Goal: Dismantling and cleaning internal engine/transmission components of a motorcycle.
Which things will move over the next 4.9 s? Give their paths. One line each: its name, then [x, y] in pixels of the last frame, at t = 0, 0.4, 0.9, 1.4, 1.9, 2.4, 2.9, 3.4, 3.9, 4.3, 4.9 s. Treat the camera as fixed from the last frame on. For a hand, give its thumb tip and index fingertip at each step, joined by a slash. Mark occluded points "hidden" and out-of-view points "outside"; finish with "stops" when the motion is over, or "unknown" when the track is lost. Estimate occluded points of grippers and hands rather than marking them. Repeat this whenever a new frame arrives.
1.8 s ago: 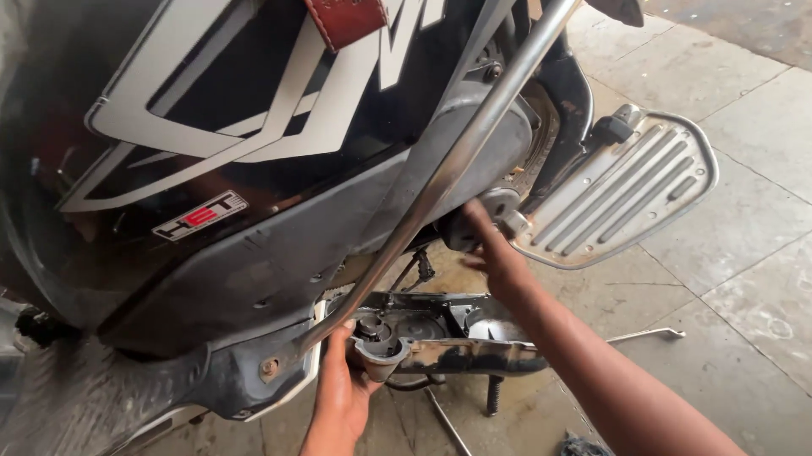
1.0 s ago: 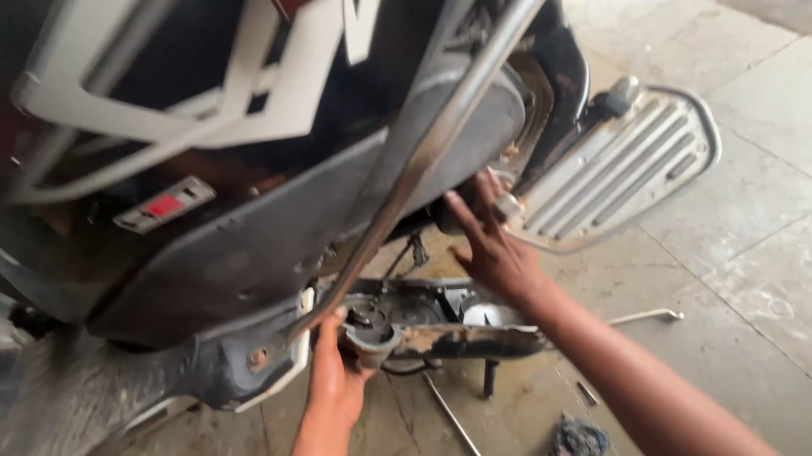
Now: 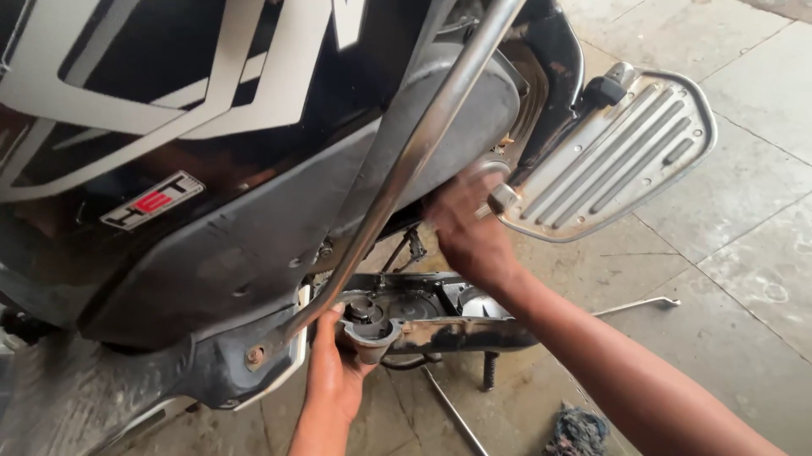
dark dirty rag: [577, 432] [577, 432] [577, 432] [577, 432] [564, 455] [585, 310] [521, 330] [517, 315] [511, 244] [500, 269] [480, 264]
round clutch bell with holes: [477, 181] [468, 203] [462, 198] stops
left hand: [339, 311]/[360, 314] [339, 313]/[360, 312] [334, 314]/[357, 315] [333, 316]/[349, 312] [331, 309]/[349, 304] [332, 313]/[347, 308] [331, 311]/[346, 309] [426, 338]/[416, 342] [441, 321]/[428, 325] [444, 324]/[429, 329] [444, 323]/[421, 333]
right hand: [436, 232]/[473, 183] [468, 197]/[467, 189] [473, 207]/[469, 197] [487, 260]/[493, 224] outside [590, 328]/[575, 309] [514, 353]/[519, 336] [516, 343]/[523, 330] [514, 262]/[510, 260] [514, 290]/[503, 276] [498, 298]/[490, 295]

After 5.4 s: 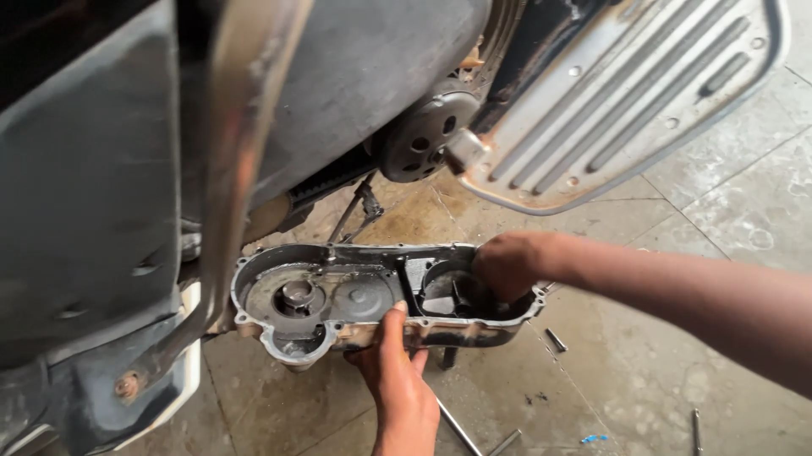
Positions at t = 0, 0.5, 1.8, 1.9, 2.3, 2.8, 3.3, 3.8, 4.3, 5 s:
black metal transmission cover: [387, 299] [378, 290] [386, 295] [385, 299] [389, 296] [388, 305] [376, 305] [384, 302] [390, 270] [377, 311]
dark dirty rag: [477, 289] [465, 259] [416, 255] [422, 275] [443, 213] [374, 271] [289, 250] [354, 266] [351, 277] [346, 292]
left hand: [397, 308]/[368, 319] [390, 308]/[373, 311] [399, 307]/[371, 311] [398, 310]/[366, 316] [395, 312]/[383, 311] [395, 313]/[381, 322] [389, 312]/[362, 321] [393, 309]/[365, 328] [385, 311]/[359, 321] [390, 312]/[362, 328]
right hand: [494, 281]/[495, 282] [475, 273]/[470, 274] [430, 280]/[420, 267] [436, 290]/[425, 282] [459, 229]/[449, 225] [403, 273]/[401, 267] [326, 263]/[297, 260] [378, 250]/[381, 248] [267, 301]/[241, 292] [394, 298]/[372, 293]

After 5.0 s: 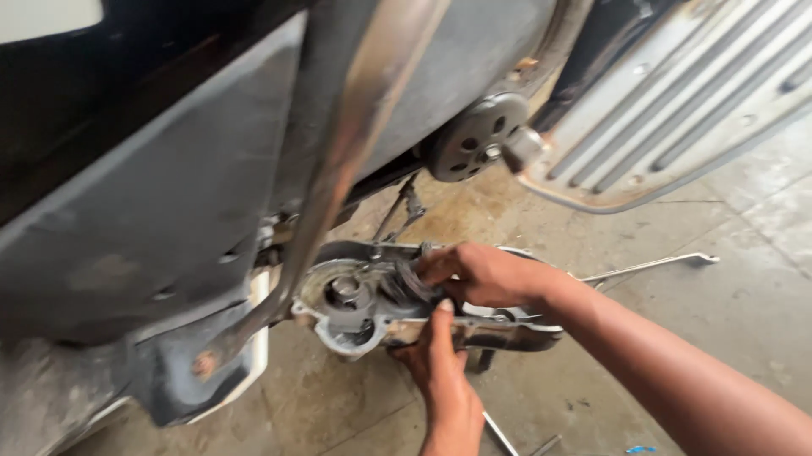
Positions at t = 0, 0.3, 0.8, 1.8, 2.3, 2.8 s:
black metal transmission cover: [429, 304] [435, 292] [430, 304] [441, 305] [456, 315] [455, 311]
dark dirty rag: [406, 284] [470, 258] [510, 312] [490, 310] [650, 393] [628, 428]
left hand: [443, 305]/[414, 320] [444, 306]/[415, 319] [440, 316]/[408, 324] [447, 313]/[406, 321] [452, 317]/[421, 339] [454, 311]/[423, 321]
right hand: [446, 291]/[424, 286] [494, 265]/[473, 260] [542, 321]/[536, 324] [514, 318]/[500, 305] [678, 390]/[656, 374] [581, 427]/[597, 390]

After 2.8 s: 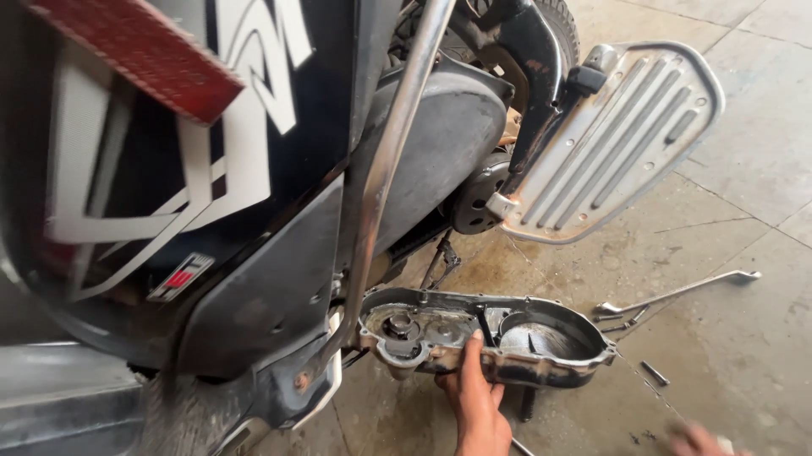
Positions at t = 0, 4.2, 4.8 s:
black metal transmission cover: [480, 339] [452, 367] [461, 374]
left hand: [475, 339]/[458, 351] [413, 404]/[359, 348] unknown
right hand: [637, 449]/[647, 410] outside outside

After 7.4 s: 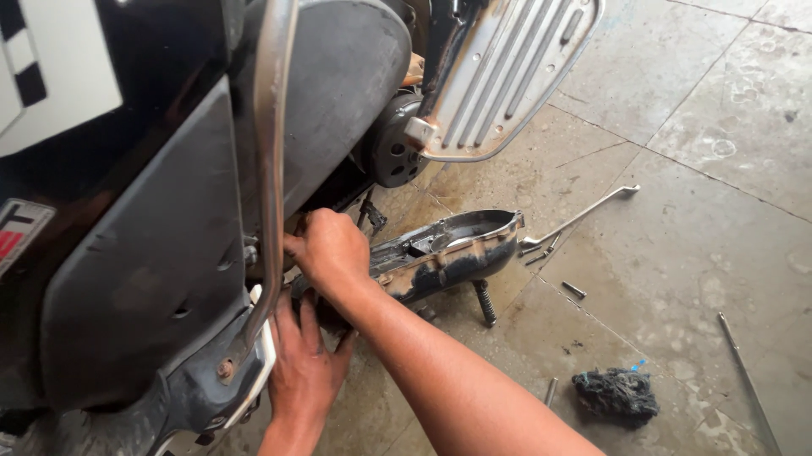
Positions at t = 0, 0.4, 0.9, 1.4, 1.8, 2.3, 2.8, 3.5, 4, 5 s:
right hand: [274, 237]/[300, 239] [270, 235]/[299, 239] [271, 238]/[299, 241] [273, 239]/[306, 243] [270, 238]/[309, 249] stops

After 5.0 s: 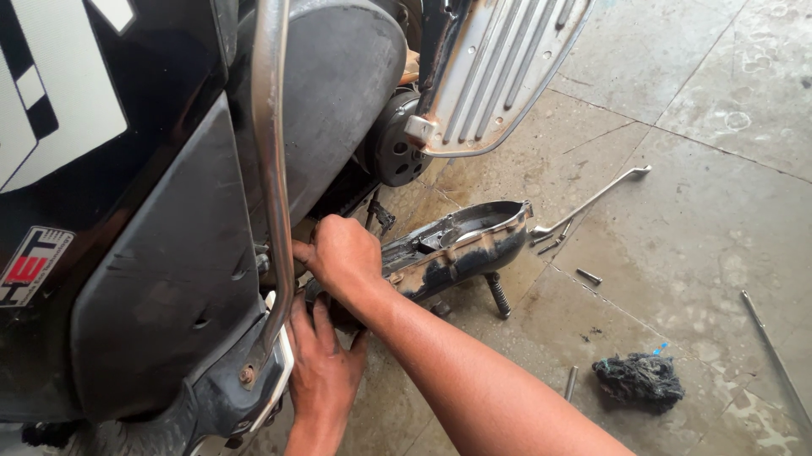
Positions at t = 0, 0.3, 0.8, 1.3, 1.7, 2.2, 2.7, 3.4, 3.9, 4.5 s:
black metal transmission cover: [430, 253] [431, 255] [435, 262] [434, 258] [478, 272] [490, 288] [455, 311] [461, 282] [456, 292] [430, 275]
left hand: [365, 338]/[321, 295] [367, 337]/[321, 298] [368, 335]/[327, 298] [375, 337]/[329, 304] [390, 355]/[361, 328] [383, 358]/[347, 318] [379, 376]/[336, 328] [305, 341]/[304, 338] [353, 335]/[341, 314] [368, 346]/[323, 304]
right hand: [282, 249]/[322, 258] [282, 250]/[323, 252] [284, 251]/[323, 248] [289, 255]/[324, 249] [350, 255]/[373, 242] [323, 261]/[357, 250] [299, 272]/[344, 264] [368, 256]/[369, 248] [326, 261]/[351, 251] [291, 257]/[313, 252]

